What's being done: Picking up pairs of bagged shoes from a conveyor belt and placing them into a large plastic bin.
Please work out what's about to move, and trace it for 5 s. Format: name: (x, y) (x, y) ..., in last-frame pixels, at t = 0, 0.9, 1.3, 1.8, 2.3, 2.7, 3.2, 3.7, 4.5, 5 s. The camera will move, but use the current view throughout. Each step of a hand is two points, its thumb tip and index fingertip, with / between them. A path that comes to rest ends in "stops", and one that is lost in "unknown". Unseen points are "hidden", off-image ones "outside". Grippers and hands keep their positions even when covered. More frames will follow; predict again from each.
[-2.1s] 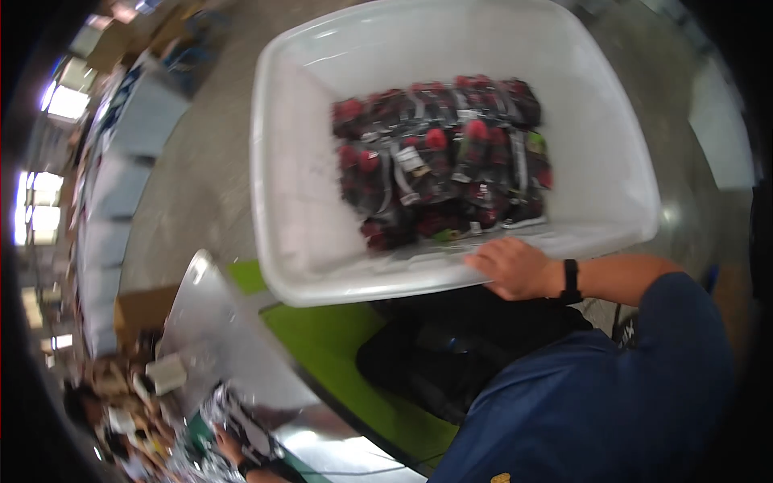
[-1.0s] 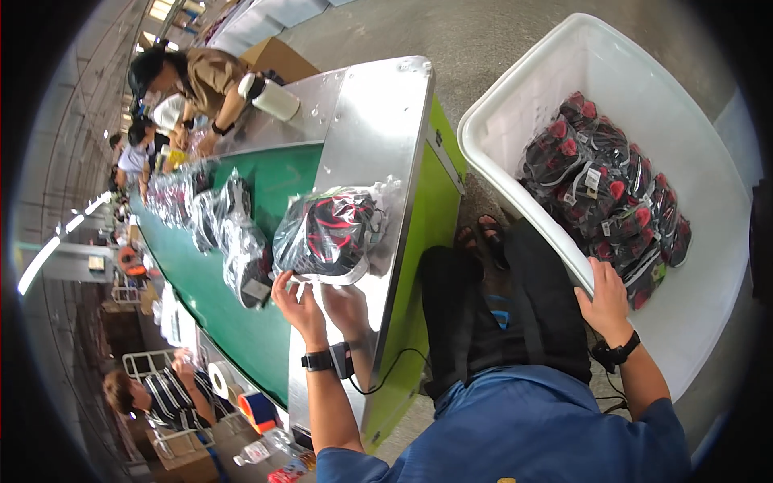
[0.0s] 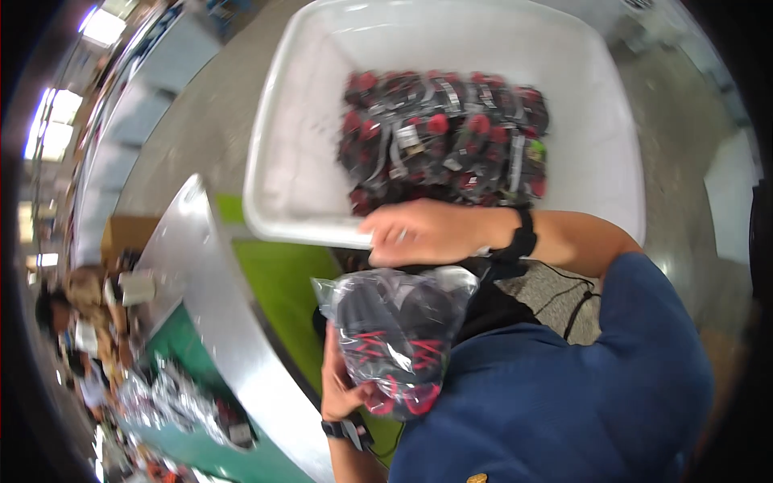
bagged pair of black and red shoes: (393, 341) (543, 124) (530, 154) (525, 148) stops
bagged pair of black and red shoes: (225, 420) (225, 420) (225, 420) (225, 420) (236, 401) (245, 405) (266, 417) (262, 366) (488, 178) (515, 207)
left hand: (377, 383)/(335, 314) (328, 362)/(319, 348) (328, 375)/(319, 365) (273, 394)/(261, 386) (233, 416)/(223, 420) (248, 418)/(251, 420) (276, 461)/(267, 444) (264, 396)/(254, 376) (261, 374)/(241, 373) (268, 367)/(258, 365)
right hand: (381, 261)/(366, 238) (566, 154)/(560, 154) (523, 155)/(536, 151) (523, 136)/(520, 132) (470, 132)/(462, 123) (412, 201)/(399, 189) (374, 263)/(355, 250) (321, 391)/(260, 387) (513, 189)/(504, 151) (548, 220)/(542, 212)

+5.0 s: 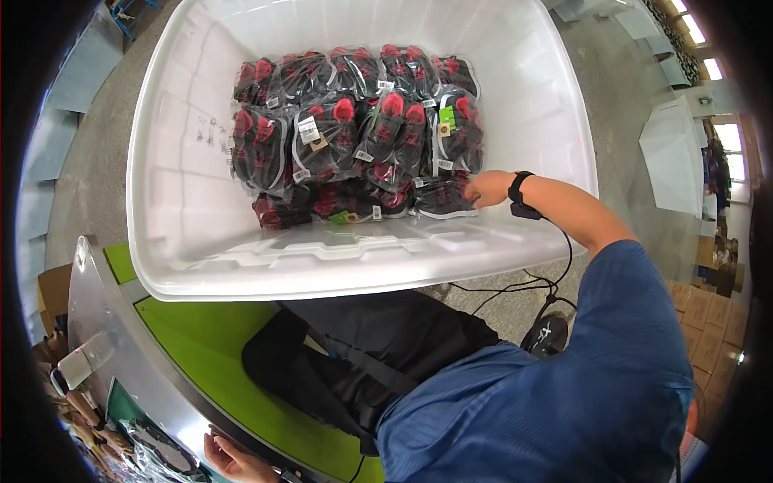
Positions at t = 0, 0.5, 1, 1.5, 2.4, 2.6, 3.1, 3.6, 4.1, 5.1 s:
bagged pair of black and red shoes: (163, 449) (163, 449) (170, 435) (222, 446) (261, 423) (258, 422) (251, 312) (378, 198) (371, 202) hidden
bagged pair of black and red shoes: (167, 463) (167, 463) (167, 463) (167, 463) (167, 463) (167, 463) (167, 463) (167, 463) (167, 463) (177, 433)
left hand: (218, 435)/(209, 431) (176, 444)/(157, 451) (191, 453)/(191, 465) outside (279, 469)/(232, 441) (287, 465)/(230, 447) (270, 462)/(202, 428) (225, 452)/(208, 446) (231, 445)/(216, 441) (168, 454)/(173, 463)
right hand: (484, 208)/(476, 199) (416, 228)/(398, 220) (356, 248)/(336, 237) (305, 378)/(270, 366) (281, 393)/(260, 377) (284, 380)/(261, 368) (295, 282)/(258, 214) (415, 185)/(390, 163) (386, 195)/(379, 185) (351, 266)/(319, 242)

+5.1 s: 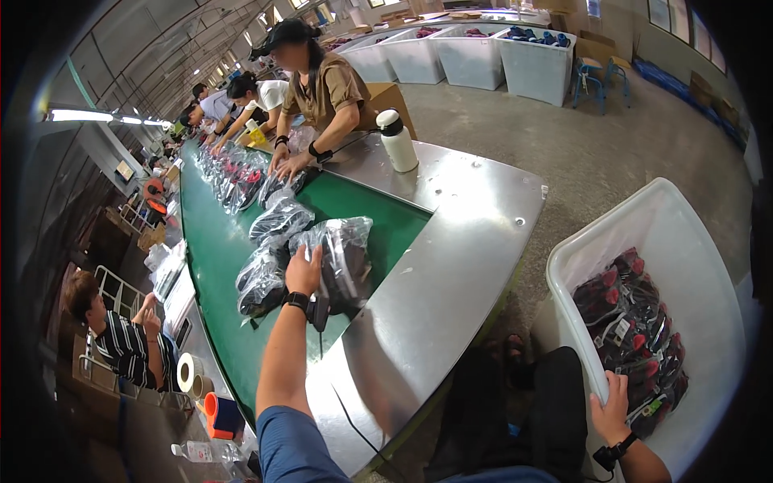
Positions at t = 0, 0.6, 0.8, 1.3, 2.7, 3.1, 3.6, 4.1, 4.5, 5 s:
bagged pair of black and red shoes: (336, 260) (352, 323) (393, 342) (483, 337) (574, 367) (568, 372) hidden hidden hidden hidden
bagged pair of black and red shoes: (262, 280) (262, 280) (262, 280) (262, 280) (262, 280) (262, 280) (262, 280) (291, 301) (318, 306) (334, 298)
left hand: (326, 248)/(303, 247) (330, 333)/(303, 315) (316, 356)/(326, 337) (442, 338)/(459, 327) (406, 334)/(401, 322) (407, 334)/(407, 329) (433, 343)/(432, 336) (272, 297)/(262, 291) (291, 315)/(277, 313) (304, 311)/(308, 317)
right hand: (597, 399)/(610, 374) (596, 402)/(610, 376) (597, 396)/(610, 371) (522, 412)/(541, 357) (575, 388)/(577, 375) (562, 391)/(563, 390) (585, 366)/(583, 367) (598, 371)/(600, 363) (592, 373)/(596, 363) (588, 373)/(593, 364)

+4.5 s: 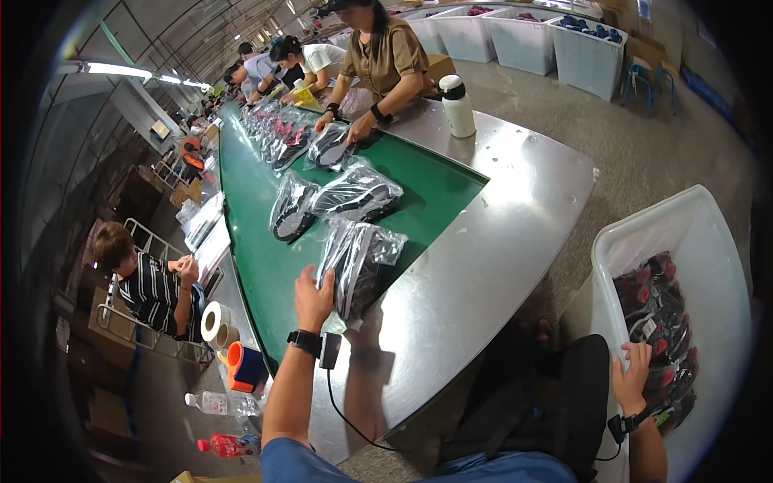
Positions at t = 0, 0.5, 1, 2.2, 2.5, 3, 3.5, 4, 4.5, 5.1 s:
bagged pair of black and red shoes: (359, 263) (374, 257) (385, 286) (600, 404) (665, 368) (640, 298) (616, 321) (616, 321) (599, 317) (598, 318)
bagged pair of black and red shoes: (358, 193) (358, 193) (358, 193) (358, 193) (358, 193) (358, 193) (358, 193) (366, 190) (327, 204) (369, 224)
left hand: (330, 271)/(314, 269) (342, 268)/(345, 276) (353, 306)/(336, 288) (554, 410)/(562, 353) (539, 366)/(538, 315) (468, 294)/(466, 272) (465, 290)/(467, 273) (408, 249)/(392, 232) (354, 226)/(330, 214) (384, 250)/(366, 234)
right hand: (619, 361)/(625, 351) (617, 361)/(623, 351) (616, 360)/(624, 348) (619, 395)/(622, 364) (685, 361)/(680, 353) (649, 322)/(647, 322) (636, 360)/(632, 361) (615, 427)/(635, 399) (605, 334)/(602, 324) (595, 343)/(597, 331)

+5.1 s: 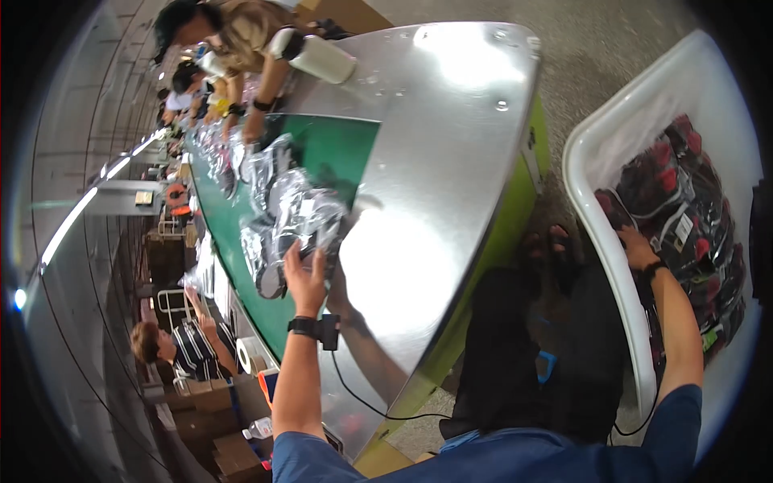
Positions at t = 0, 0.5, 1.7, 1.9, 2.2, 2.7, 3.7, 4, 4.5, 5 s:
bagged pair of black and red shoes: (616, 215) hidden (628, 247) (628, 247) (628, 247) (628, 247) hidden hidden hidden hidden
bagged pair of black and red shoes: (308, 220) (333, 275) (376, 251) (464, 292) (619, 276) (651, 208) (627, 214) hidden hidden hidden
bagged pair of black and red shoes: (263, 257) (263, 257) (263, 257) (263, 257) (263, 257) (263, 257) (263, 257) (285, 282) (295, 285) (343, 336)
left hand: (318, 254)/(297, 244) (336, 337)/(344, 316) (345, 331)/(358, 301) (441, 356)/(459, 313) (431, 341)/(452, 293) (347, 295)/(357, 277) (390, 299)/(393, 285) (282, 277)/(263, 269) (290, 296)/(280, 301) (314, 360)/(303, 338)
right hand: (618, 250)/(619, 232) (644, 189)/(645, 175) (535, 366)/(561, 258) (549, 367)/(564, 277) (696, 289)/(672, 262) (686, 221)/(675, 219) (636, 242)/(632, 230) (686, 308)/(681, 289) (616, 401)/(618, 374) (546, 413)/(537, 387)

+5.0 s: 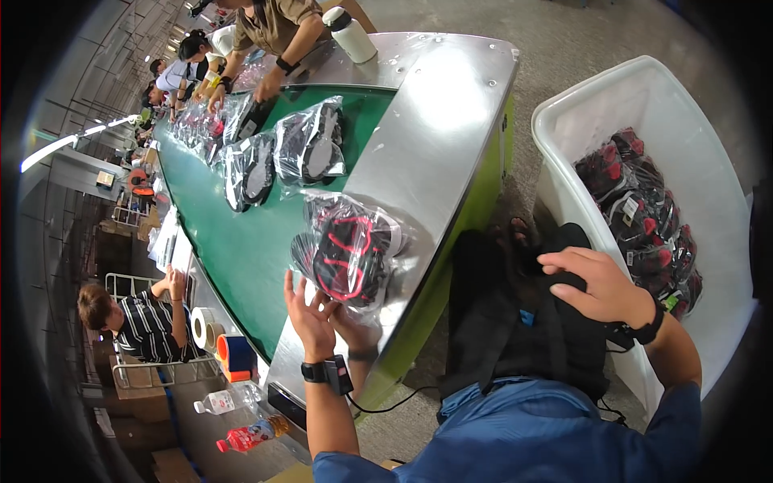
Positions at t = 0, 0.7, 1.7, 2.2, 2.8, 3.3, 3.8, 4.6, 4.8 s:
bagged pair of black and red shoes: (347, 251) (647, 217) (615, 249) (620, 253) stops
bagged pair of black and red shoes: (309, 142) (309, 142) (309, 142) (309, 142) (329, 153) (346, 147) (366, 205) (474, 202) (541, 206)
left hand: (305, 288)/(292, 269) (526, 284)/(493, 221) (421, 205)/(413, 196) (389, 189)/(378, 169) (312, 171)/(318, 176) (299, 152)/(305, 161) (331, 239)/(319, 213) (448, 208)/(419, 180) (506, 195)/(486, 163)
right hand: (560, 288)/(547, 259) (630, 221)/(616, 198) (599, 264)/(612, 266) (630, 272)/(641, 260) (655, 245)/(660, 230) (655, 245)/(657, 229) (643, 228)/(641, 214) (497, 196)/(499, 168) (579, 194)/(563, 179)

